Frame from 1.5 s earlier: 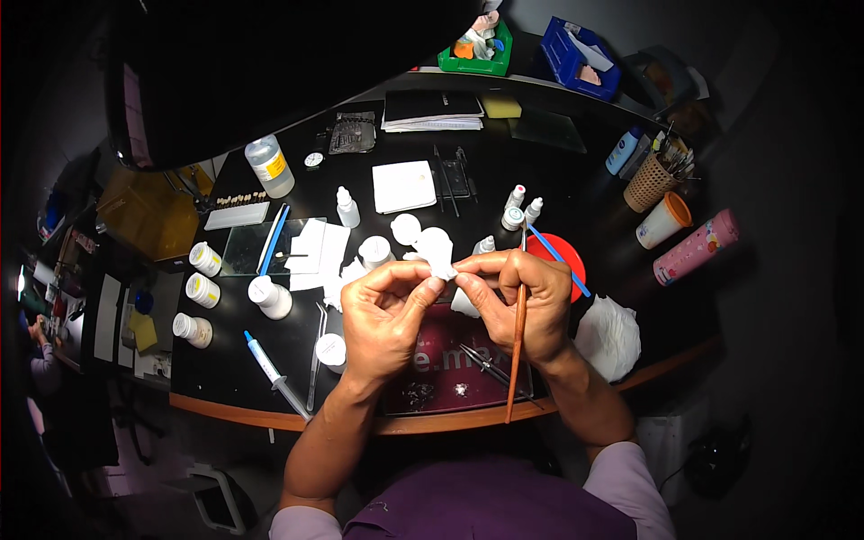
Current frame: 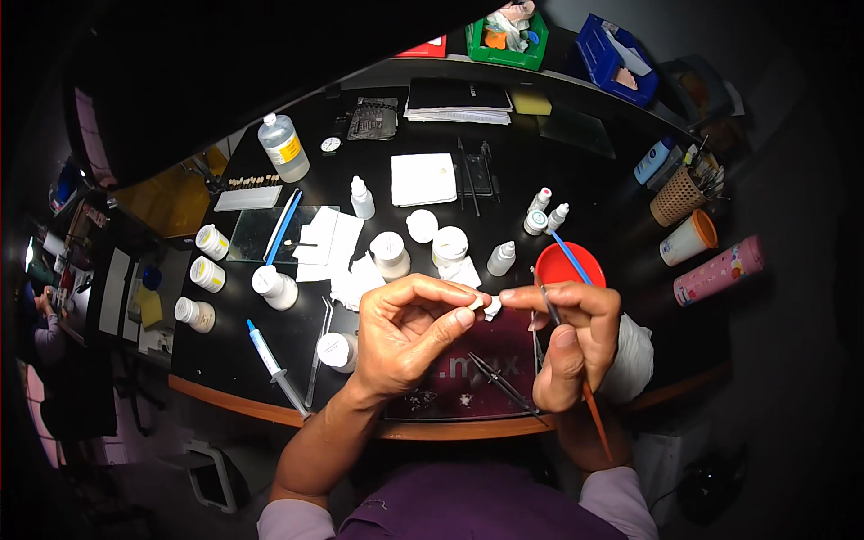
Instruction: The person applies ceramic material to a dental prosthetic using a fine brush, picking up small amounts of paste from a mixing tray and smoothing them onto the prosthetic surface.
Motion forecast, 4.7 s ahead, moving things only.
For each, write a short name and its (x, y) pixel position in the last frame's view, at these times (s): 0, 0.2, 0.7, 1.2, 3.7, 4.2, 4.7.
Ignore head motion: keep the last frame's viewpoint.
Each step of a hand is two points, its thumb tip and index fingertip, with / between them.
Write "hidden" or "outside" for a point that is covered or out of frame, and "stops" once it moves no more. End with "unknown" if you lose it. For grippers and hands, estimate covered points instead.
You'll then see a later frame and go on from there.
fine brush with brown wooden handle: (581, 374) (565, 378) (546, 381) (559, 385) (548, 397) stops
small ceramic dental crown: (477, 305) (481, 308) (487, 314) (486, 316) (487, 323) (487, 322) hidden
left hand: (465, 310)/(469, 296) (469, 316)/(472, 300) (474, 326)/(478, 307) (475, 323)/(479, 307) (476, 333)/(476, 320) (474, 333)/(476, 319) unknown
right hand: (558, 324)/(559, 283) (532, 337)/(531, 321) (514, 348)/(526, 335) (519, 349)/(542, 343) (505, 347)/(527, 348) stops

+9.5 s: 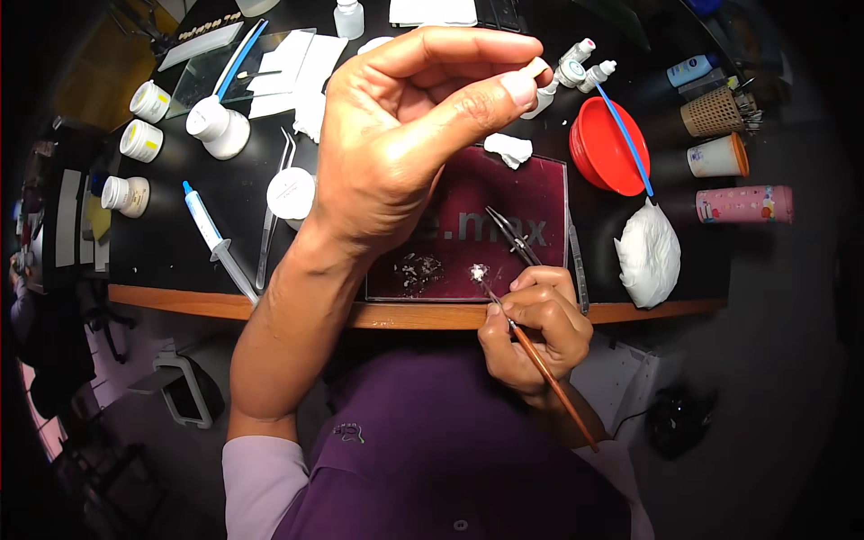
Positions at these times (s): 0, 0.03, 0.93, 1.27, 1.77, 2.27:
fine brush with brown wooden handle: (540, 364) (540, 365) (539, 364) (538, 363) (538, 363) (646, 346)
small ceramic dental crown: (536, 66) (537, 68) (549, 81) (547, 83) (544, 86) (546, 113)
right hand: (496, 304)/(511, 312) (496, 304)/(511, 312) (495, 301)/(510, 310) (494, 299)/(508, 306) (493, 300)/(509, 309) (594, 287)/(623, 272)

